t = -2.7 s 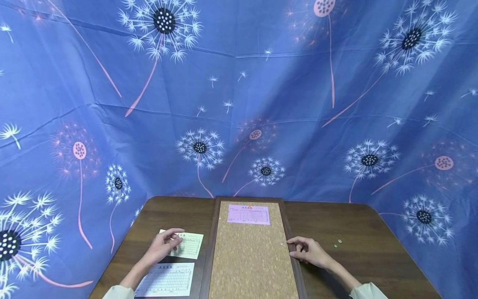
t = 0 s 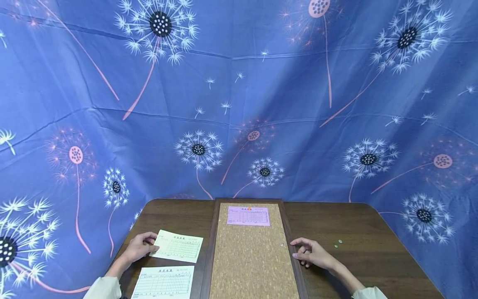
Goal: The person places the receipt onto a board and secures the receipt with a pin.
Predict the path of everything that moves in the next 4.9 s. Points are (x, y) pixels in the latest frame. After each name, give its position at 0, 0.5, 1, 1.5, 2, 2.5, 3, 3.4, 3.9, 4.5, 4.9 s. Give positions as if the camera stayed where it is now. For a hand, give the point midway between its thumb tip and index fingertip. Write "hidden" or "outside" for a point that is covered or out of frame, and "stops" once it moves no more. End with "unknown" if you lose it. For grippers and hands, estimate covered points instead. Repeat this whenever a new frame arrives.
light green receipt: (177, 246) (180, 246) (179, 245) (178, 236) (190, 234) (207, 234) (222, 229) (232, 229) (243, 229) (250, 236) (250, 239)
left hand: (160, 246) (162, 245) (160, 243) (158, 237) (170, 231) (187, 231) (203, 228) (214, 226) (225, 226) (234, 231) (236, 233)

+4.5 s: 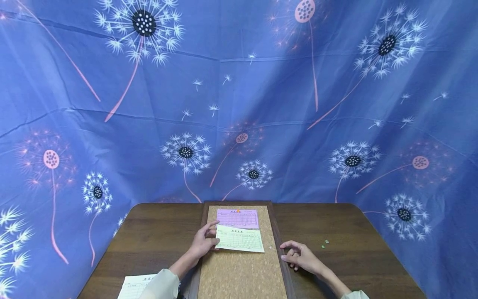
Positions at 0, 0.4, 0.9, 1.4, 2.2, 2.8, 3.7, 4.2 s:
left hand: (223, 234) (224, 237) (221, 239) (222, 241) (222, 246) stops
right hand: (287, 256) (287, 256) (287, 256) (287, 256) (287, 255) (287, 255) (334, 239) (335, 244)

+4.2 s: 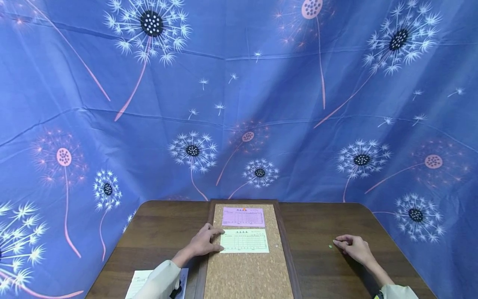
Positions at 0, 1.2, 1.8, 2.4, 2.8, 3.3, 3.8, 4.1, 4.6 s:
pale blue thumbtack: (334, 241) (336, 243) (338, 247) (338, 246) (340, 247) (337, 246) (319, 239) (306, 235) (277, 230)
right hand: (343, 245) (345, 247) (345, 250) (345, 250) (348, 252) (344, 249) (326, 242) (312, 238) (282, 234)

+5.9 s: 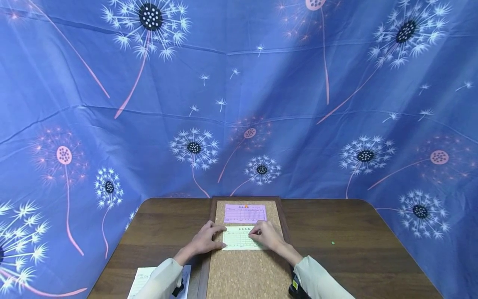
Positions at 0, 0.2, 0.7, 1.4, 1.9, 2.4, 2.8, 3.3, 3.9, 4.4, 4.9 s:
pale blue thumbtack: (249, 236) (250, 235) (249, 235) (249, 232) (249, 227) (242, 225) stops
right hand: (254, 238) (254, 238) (252, 237) (253, 235) (253, 231) stops

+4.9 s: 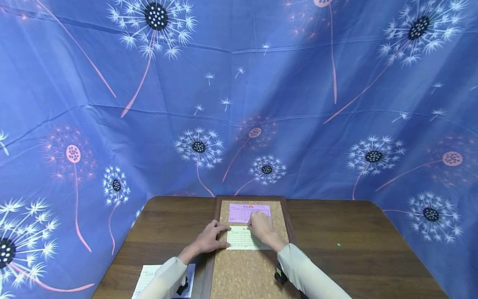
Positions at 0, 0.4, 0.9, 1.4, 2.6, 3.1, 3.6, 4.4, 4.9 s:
left hand: (234, 239) (234, 240) (234, 240) (234, 240) (234, 240) (234, 240) (234, 243) (217, 262) (184, 266)
right hand: (254, 230) (253, 229) (253, 229) (253, 229) (253, 229) (253, 230) (255, 235) (279, 253) (297, 255)

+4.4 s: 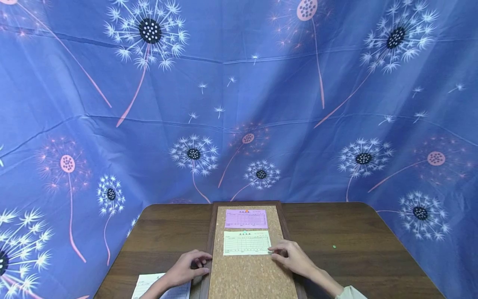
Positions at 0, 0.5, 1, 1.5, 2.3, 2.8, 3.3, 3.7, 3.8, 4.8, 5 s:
white receipt: (152, 285) (152, 285) (152, 285) (166, 277) (163, 279) (164, 278) (167, 259) (167, 245) (173, 247) (229, 260) (236, 264)
left hand: (213, 267) (180, 273) (148, 279) (140, 285) (142, 291) (141, 281) (145, 266) (151, 255) (157, 256) (209, 256) (217, 258)
right hand: (275, 256) (292, 257) (296, 262) stops

